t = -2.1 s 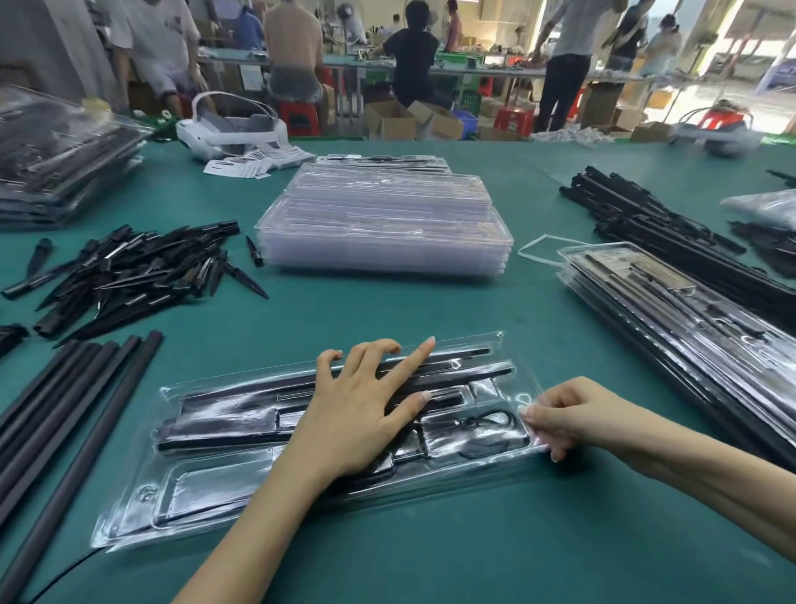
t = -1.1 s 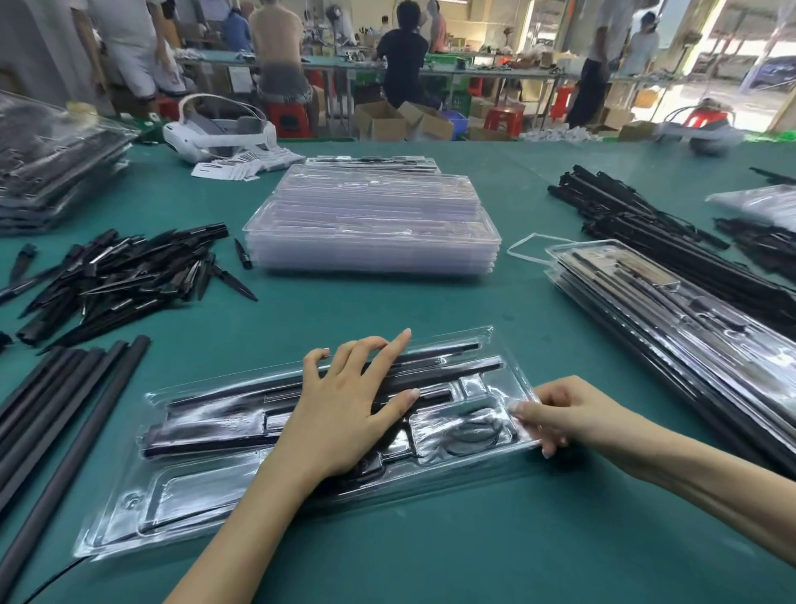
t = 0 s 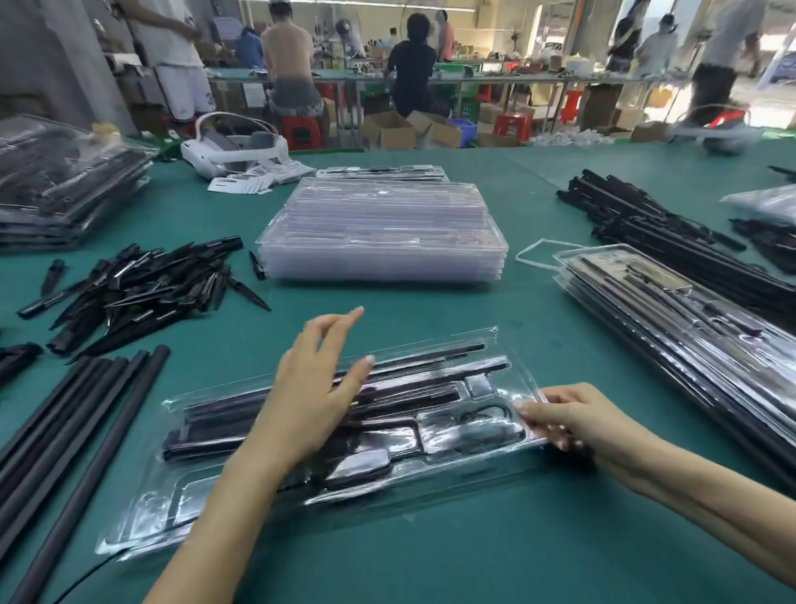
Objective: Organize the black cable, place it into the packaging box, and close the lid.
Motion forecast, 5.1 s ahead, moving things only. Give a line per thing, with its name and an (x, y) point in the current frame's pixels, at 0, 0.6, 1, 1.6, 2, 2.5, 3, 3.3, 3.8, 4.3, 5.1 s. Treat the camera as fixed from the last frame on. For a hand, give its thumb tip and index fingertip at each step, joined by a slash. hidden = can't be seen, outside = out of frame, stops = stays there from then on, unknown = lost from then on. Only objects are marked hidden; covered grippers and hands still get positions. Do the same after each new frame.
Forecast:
clear clamshell package filled with black parts: (330, 438) (340, 411) (359, 406) (363, 406) (362, 406) (367, 403) (369, 405) (365, 408) (366, 409) (366, 410) (369, 403)
black bundled cable: (77, 579) (77, 579) (77, 579) (77, 579) (77, 579) (77, 579) outside outside outside outside outside
left hand: (374, 358)/(362, 307) (333, 368)/(310, 333) (138, 420)/(142, 424) (123, 536)/(81, 590) (108, 497)/(122, 459) (175, 471)/(146, 499) (176, 500)/(179, 504) (167, 516)/(163, 512) (174, 510)/(162, 512) (175, 523)/(171, 513) (163, 514)/(162, 517)
right hand: (508, 404)/(536, 432) (502, 350)/(527, 363) (333, 472)/(307, 437) (328, 470)/(302, 436) (329, 474)/(306, 443) (325, 475)/(313, 455) (328, 476)/(304, 450) (329, 479)/(302, 449) (330, 481)/(303, 453) (329, 485)/(302, 455) (267, 533)/(256, 450)

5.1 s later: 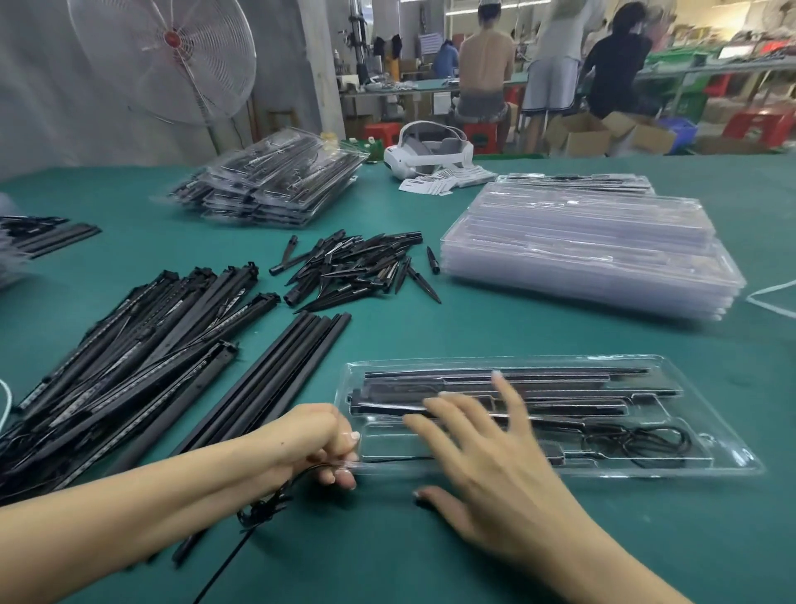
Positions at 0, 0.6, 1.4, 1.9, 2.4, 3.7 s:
clear clamshell package filled with black parts: (535, 417) (521, 420) (515, 434) (507, 429) (525, 424) (523, 441)
black bundled cable: (264, 507) (216, 505) (193, 544) (221, 514) stops
left hand: (344, 449)/(346, 450) (324, 446)/(341, 441) (294, 451)/(333, 463) (259, 500)/(333, 460) (350, 446)/(350, 440) (347, 453)/(350, 435)
right hand: (423, 500)/(424, 424) (347, 482)/(357, 460) (342, 480)/(352, 483) (332, 449)/(351, 483) (360, 443)/(361, 464) (347, 475)/(348, 494)

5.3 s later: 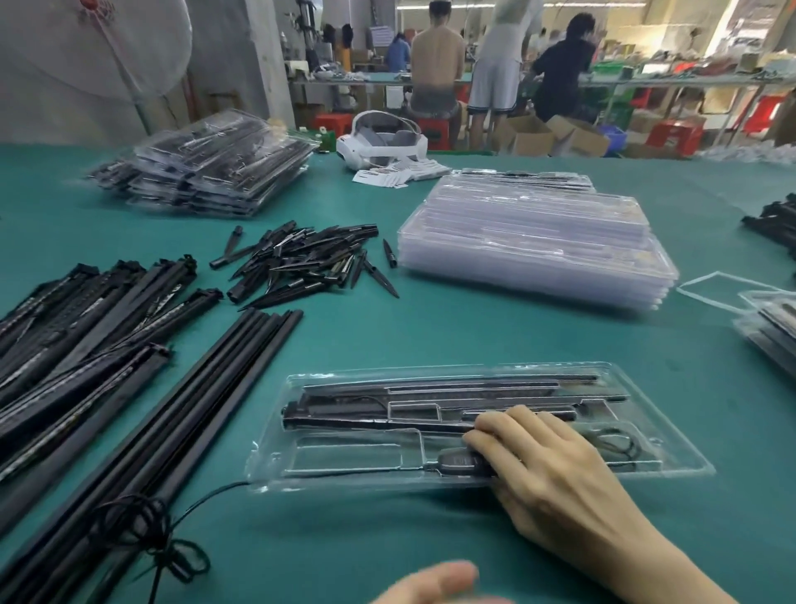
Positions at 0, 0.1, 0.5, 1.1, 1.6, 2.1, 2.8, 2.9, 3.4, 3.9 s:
clear clamshell package filled with black parts: hidden (474, 426) (469, 428) (468, 434) (486, 457) (492, 468) (492, 475) (491, 476) (490, 471) (482, 463)

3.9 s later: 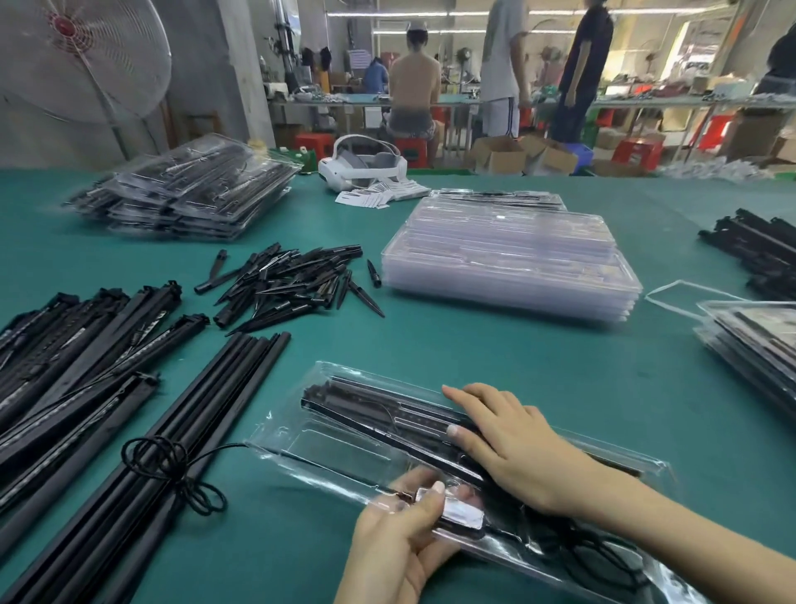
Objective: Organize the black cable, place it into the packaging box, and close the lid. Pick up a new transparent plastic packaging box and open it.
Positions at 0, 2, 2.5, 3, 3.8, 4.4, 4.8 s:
clear clamshell package filled with black parts: (470, 476) (523, 416) hidden hidden outside (755, 315) (755, 315)
right hand: (448, 423)/(438, 381) (641, 393)/(590, 398) unknown

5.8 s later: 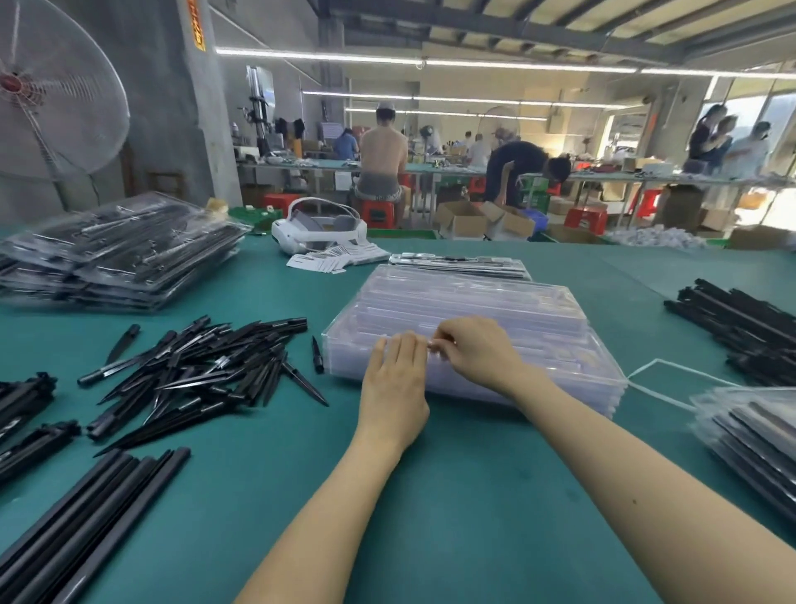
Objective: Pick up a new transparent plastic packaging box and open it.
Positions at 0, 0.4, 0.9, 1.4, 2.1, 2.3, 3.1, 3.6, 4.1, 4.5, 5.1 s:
empty clear plastic clamshell box: (473, 346) (476, 343) (478, 313) (474, 323) (495, 196) (701, 90) (455, 508) (463, 557) (459, 557) (446, 566) outside
long black rod: hidden hidden hidden hidden hidden hidden hidden hidden hidden outside (392, 514)
left hand: (404, 404)/(417, 361) (408, 404)/(424, 350) (426, 375)/(426, 325) (448, 387)/(440, 318) (446, 397)/(442, 328) (448, 397)/(443, 327) (391, 526)/(418, 496) (414, 574)/(419, 498) (305, 461)/(295, 422) (152, 493)/(148, 458) (243, 360)/(235, 368)
right hand: (434, 335)/(437, 348) (438, 325)/(440, 333) (444, 300)/(446, 297) (468, 323)/(458, 311) (532, 213)/(527, 229) (692, 52)/(696, 52) (421, 562)/(435, 595) (426, 534)/(432, 463) (430, 521)/(415, 455) (422, 513)/(415, 458) (528, 506)/(420, 490)

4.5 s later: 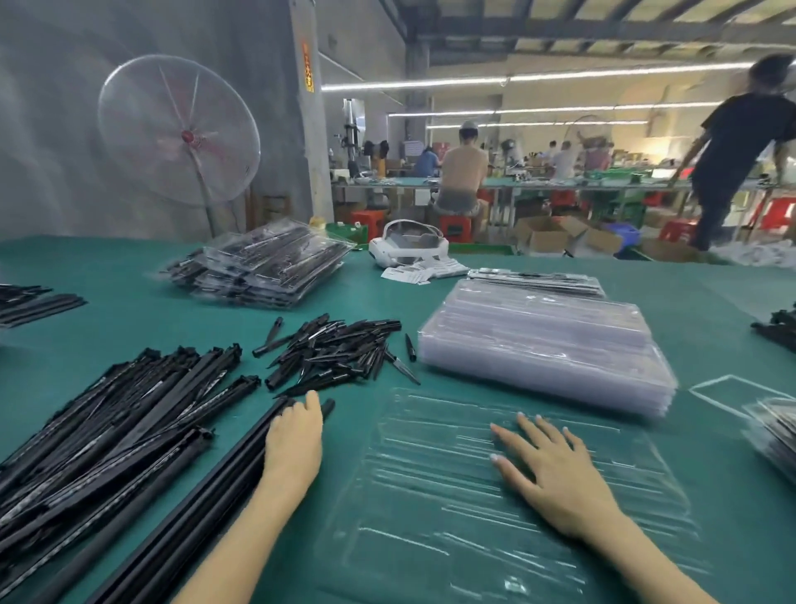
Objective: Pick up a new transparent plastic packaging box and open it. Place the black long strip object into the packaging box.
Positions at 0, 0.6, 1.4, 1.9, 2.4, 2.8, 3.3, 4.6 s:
long black rod: (211, 504) (474, 440) (524, 503) (523, 503) (527, 503) (524, 500) (513, 493) (504, 494)
left hand: (314, 421)/(311, 399) (383, 336)/(383, 339) (400, 470)/(409, 464) (399, 469)/(412, 471) (408, 469)/(413, 465) (411, 471)/(408, 474) (398, 471)/(392, 473) (408, 454)/(395, 463)
right hand: (494, 457)/(489, 424) (558, 415)/(494, 426) (671, 557)/(656, 536) (652, 557)/(654, 538) (662, 554)/(680, 551) (653, 549)/(662, 535) (640, 529)/(644, 514) (612, 505)/(634, 515)

